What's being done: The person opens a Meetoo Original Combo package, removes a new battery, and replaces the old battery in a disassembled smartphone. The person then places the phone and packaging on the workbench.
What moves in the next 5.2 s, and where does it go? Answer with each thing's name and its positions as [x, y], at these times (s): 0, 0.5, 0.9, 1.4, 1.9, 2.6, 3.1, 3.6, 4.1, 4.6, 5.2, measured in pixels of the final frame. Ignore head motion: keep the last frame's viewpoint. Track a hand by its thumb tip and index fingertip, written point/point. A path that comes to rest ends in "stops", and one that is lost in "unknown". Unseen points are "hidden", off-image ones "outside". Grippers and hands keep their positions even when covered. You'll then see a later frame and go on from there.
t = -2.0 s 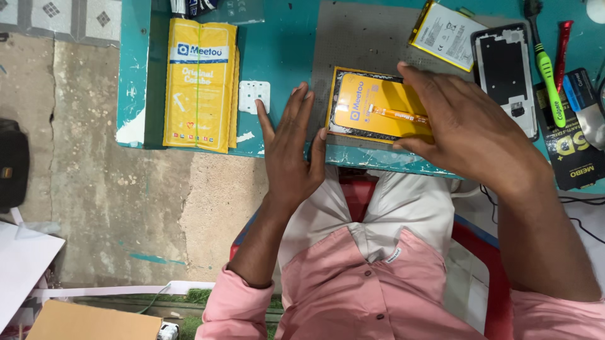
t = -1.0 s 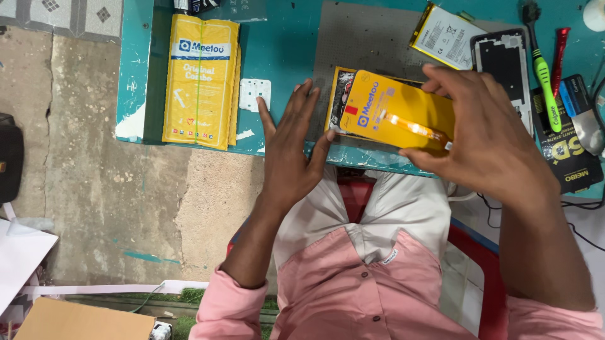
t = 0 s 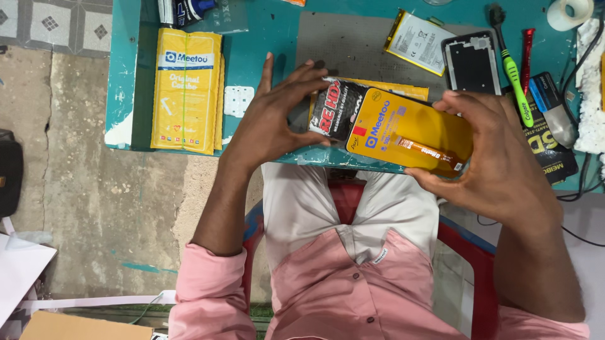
Meetoo phone display panel with yellow back and black front: [412, 132] [398, 132] [389, 123] [472, 184] [467, 225] [406, 250] [379, 279] [375, 291] [372, 294] [366, 305] hidden
black RE HD+ sleeve: [344, 113] [341, 102] [341, 106] [330, 288] [365, 306] [362, 315] [360, 314] [365, 319] [366, 319] [359, 309] [328, 244]
left hand: [326, 150]/[327, 83] [320, 139]/[300, 59] [323, 115]/[327, 93] [308, 223]/[352, 217] outside/[392, 275] [332, 310]/[383, 271] [330, 300]/[380, 272] [327, 300]/[378, 281] [324, 299]/[378, 288] [317, 309]/[392, 304] [266, 220]/[346, 191]
right hand: [413, 171]/[453, 98] [398, 169]/[428, 93] [391, 159]/[417, 90] [472, 239]/[502, 123] [524, 307]/[421, 200] [435, 305]/[348, 237] [403, 319]/[328, 261] [410, 322]/[333, 277] [426, 315]/[349, 265] [430, 318]/[352, 260] [370, 258]/[359, 236]

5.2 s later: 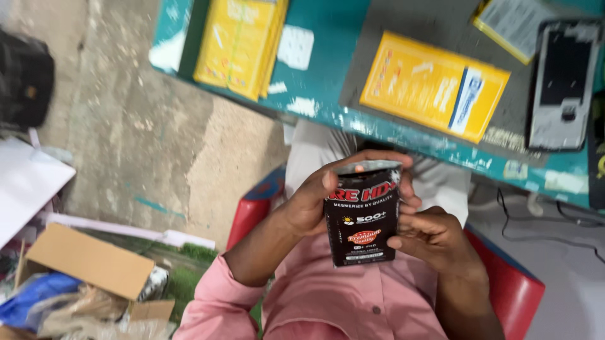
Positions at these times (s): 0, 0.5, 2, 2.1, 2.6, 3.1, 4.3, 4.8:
black RE HD+ sleeve: [363, 217] [311, 65] [239, 13] [239, 13] [239, 13] outside outside [450, 80]
left hand: [327, 173]/[407, 163] [186, 104]/[249, 67] [225, 129]/[225, 97] [230, 126]/[228, 96] [270, 57]/[230, 17] [289, 20]/outside [359, 40]/outside [439, 110]/[530, 32]
right hand: [398, 242]/[390, 217] [339, 96]/[328, 84] [330, 78]/[349, 63] [386, 92]/[413, 68] [460, 126]/[501, 95] [474, 117]/[507, 93] [510, 101]/[530, 83] [540, 71]/[537, 57]

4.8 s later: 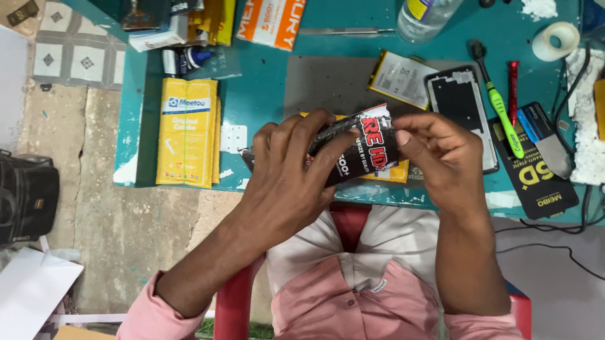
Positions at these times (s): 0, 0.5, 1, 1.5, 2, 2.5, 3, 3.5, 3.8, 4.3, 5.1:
Meetoo phone display panel with yellow back and black front: hidden hidden [398, 154] [405, 147] [465, 133] [501, 147] [517, 143] [483, 151] [464, 157] [446, 157] [407, 155]
black RE HD+ sleeve: [345, 151] [348, 162] [334, 165] [295, 162] [226, 132] [209, 139] stops
yellow Meetoo Original Combo envelope: [383, 172] [383, 172] [383, 172] [383, 172] [383, 172] [367, 148] [332, 147] [294, 168] [290, 164] [300, 160] [319, 165]
left hand: [330, 184]/[351, 132] [339, 178]/[368, 144] [316, 204]/[339, 148] [283, 204]/[292, 141] [239, 172]/[217, 104] [354, 182]/[367, 118] [324, 176]/[322, 113] [300, 181]/[289, 138] [315, 188]/[287, 132] [318, 189]/[297, 127] [332, 200]/[324, 132]
right hand: [400, 138]/[396, 126] [396, 166]/[387, 154] [421, 155]/[419, 154] [470, 141]/[456, 134] [533, 144]/[517, 140] [572, 164]/[552, 151] outside/[595, 146] [576, 167]/[569, 158] [544, 171]/[536, 171] [520, 163]/[503, 163] [424, 159]/[425, 152]

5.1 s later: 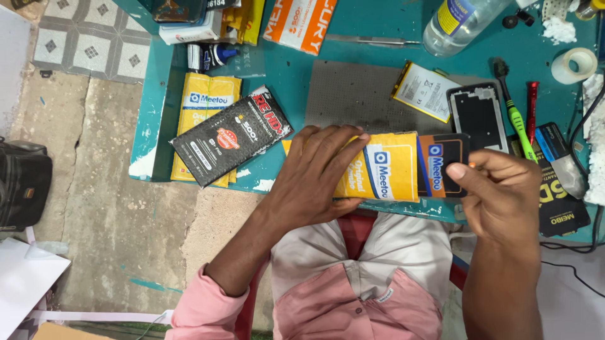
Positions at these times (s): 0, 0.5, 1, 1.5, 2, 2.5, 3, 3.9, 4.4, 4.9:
Meetoo phone display panel with yellow back and black front: [437, 165] [429, 154] hidden hidden hidden hidden hidden hidden hidden hidden
yellow Meetoo Original Combo envelope: [359, 168] [362, 163] [352, 158] [240, 133] [233, 123] [213, 114] [216, 111] [209, 122] stops
disassembled smartphone: [478, 123] [478, 123] [478, 123] [478, 123] [478, 123] [529, 117] [488, 123] [398, 157] [376, 116] [349, 111]
left hand: [359, 205]/[363, 136] [368, 200]/[365, 132] [352, 192]/[355, 122] [258, 164]/[220, 104] [252, 150]/[213, 98] [251, 126]/[195, 94] [257, 125]/[202, 93] [350, 143]/[361, 133] [354, 167]/[337, 110] [345, 159]/[343, 108]
right hand: [454, 169]/[456, 163] [425, 167]/[429, 159] [409, 157]/[396, 145] [452, 169]/[440, 160] [513, 171]/[506, 168] [453, 157]/[525, 121] [442, 165]/[503, 126] [440, 153]/[405, 158] [420, 192]/[426, 133] [395, 195]/[415, 138]

